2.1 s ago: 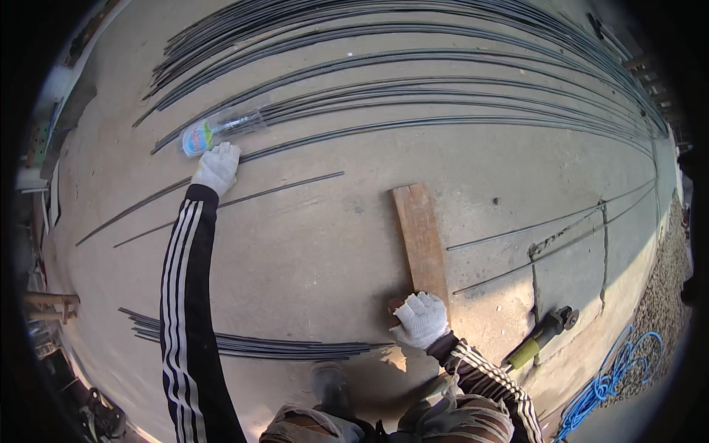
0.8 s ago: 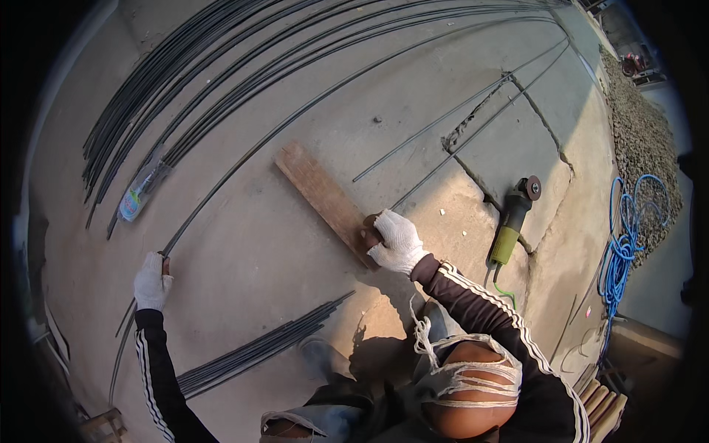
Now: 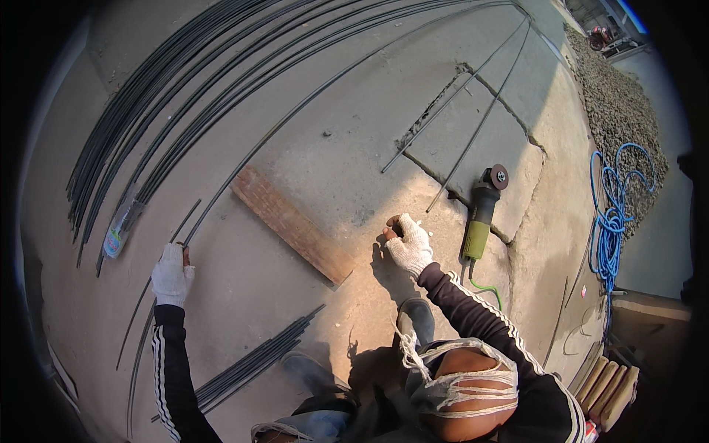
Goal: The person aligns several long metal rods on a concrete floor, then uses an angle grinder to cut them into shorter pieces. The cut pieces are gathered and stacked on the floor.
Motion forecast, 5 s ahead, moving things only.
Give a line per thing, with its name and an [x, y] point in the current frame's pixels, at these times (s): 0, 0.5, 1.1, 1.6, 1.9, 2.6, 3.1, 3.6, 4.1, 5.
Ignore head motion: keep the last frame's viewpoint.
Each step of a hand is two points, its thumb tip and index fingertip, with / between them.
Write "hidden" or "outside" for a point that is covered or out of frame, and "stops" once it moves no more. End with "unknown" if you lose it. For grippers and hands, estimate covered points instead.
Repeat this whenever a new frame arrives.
pair of long bent metal rods: [316, 95] [354, 71] [351, 77] [340, 89] [366, 70] [333, 75] [212, 170] [330, 199] [347, 174] [246, 276]
left hand: [185, 252]/[181, 250] [206, 229]/[203, 229] [208, 237]/[206, 228] [209, 241]/[207, 236] [209, 242]/[207, 237] [198, 244]/[195, 232] [148, 288]/[142, 278] [164, 271]/[162, 263] [270, 268]/[265, 264] [195, 348]/[190, 348]
right hand: [388, 230]/[392, 226] [430, 229]/[435, 226] [437, 147]/[462, 138] [464, 134]/[486, 144] [460, 136]/[480, 143] [471, 121]/[467, 122] [424, 165]/[419, 171] [266, 276]/[265, 274] [249, 331]/[246, 325] [303, 229]/[298, 222]

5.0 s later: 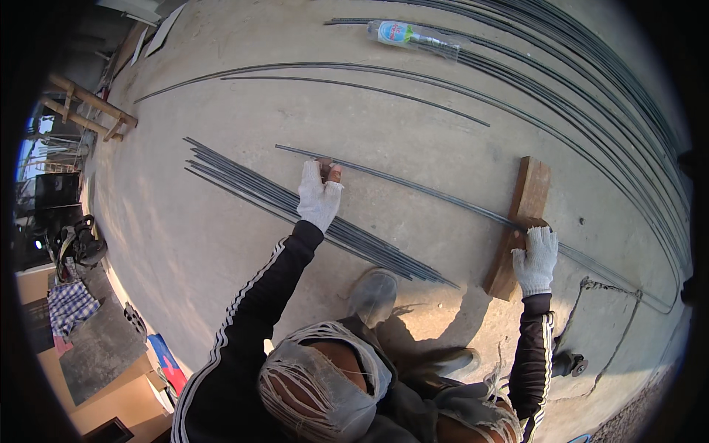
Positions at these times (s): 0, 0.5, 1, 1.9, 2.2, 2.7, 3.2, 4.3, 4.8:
pair of long bent metal rods: [465, 206] [439, 194] [438, 194] [441, 198] [531, 237] [540, 237] [472, 212] [496, 207] [496, 207]
left hand: [341, 168]/[334, 161] [302, 146]/[308, 144] [304, 147]/[310, 144] [305, 150]/[309, 147] [294, 150]/[304, 145] [291, 145]/[301, 142] [298, 151]/[303, 148] [351, 227]/[352, 217] [348, 231]/[350, 225]
right hand: [521, 242]/[527, 235] [503, 225]/[509, 222] [508, 223]/[511, 219] [505, 222]/[509, 220] [488, 224]/[490, 216] [485, 230]/[488, 216] [493, 235]/[496, 222] [430, 272]/[431, 263] [474, 294]/[478, 290]

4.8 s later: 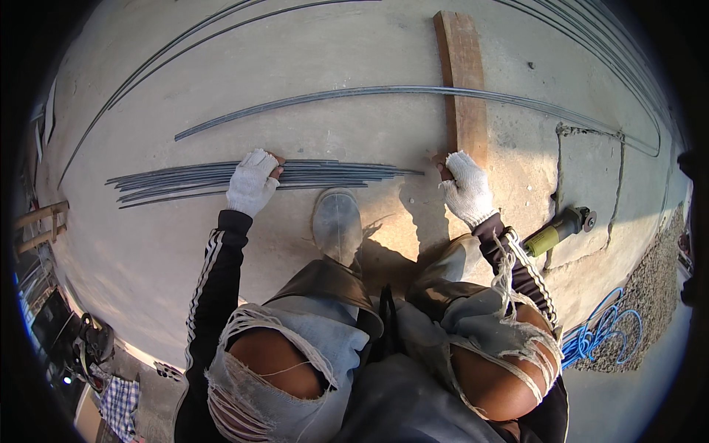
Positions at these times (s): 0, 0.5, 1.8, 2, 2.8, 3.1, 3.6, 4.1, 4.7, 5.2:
pair of long bent metal rods: [443, 91] [443, 91] [443, 91] [443, 91] [351, 93] [350, 93] [355, 93] [350, 93] [346, 93] [354, 93]
left hand: [279, 172]/[279, 164] [274, 170]/[273, 165] [417, 227]/[433, 217] [248, 137]/[241, 128] [198, 135]/[192, 131] [197, 138]/[185, 135] [194, 131]/[197, 128] stops
right hand: [442, 176]/[444, 170] [410, 216]/[408, 198] [395, 196]/[392, 190] [402, 182]/[402, 176] [396, 106]/[406, 103] [405, 103]/[414, 98] [412, 98]/[416, 87] [420, 93]/[417, 87] stops

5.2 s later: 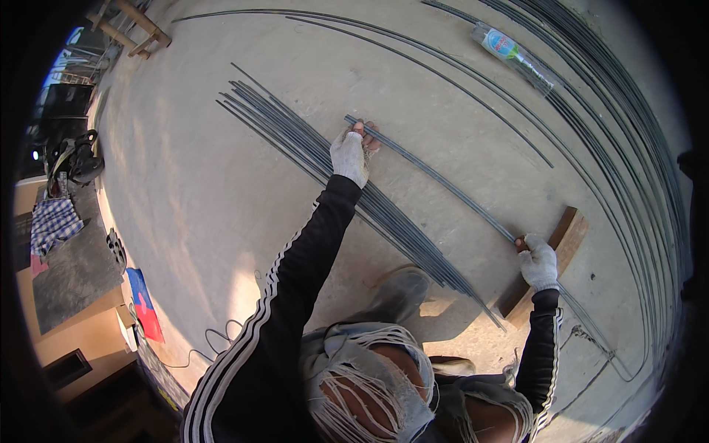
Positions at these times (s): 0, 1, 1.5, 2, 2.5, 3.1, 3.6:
pair of long bent metal rods: [487, 217] [521, 249] [515, 245] [515, 245] [515, 245] [505, 235] [507, 234]
short straight metal rod: [436, 73] [436, 73] [462, 98] [482, 150] [497, 215] [483, 211] [485, 213]
left hand: [358, 123]/[362, 122] [443, 109]/[446, 94] [480, 124]/[492, 118] [539, 218]/[550, 212] [487, 224]/[489, 215] [453, 203]/[459, 193] [452, 198]/[456, 192]
right hand: [523, 250]/[525, 247] [547, 264]/[554, 277] [563, 265]/[571, 264] [590, 292]/[592, 289] [570, 331]/[572, 330] [547, 288]/[547, 284] [550, 288]/[550, 276]

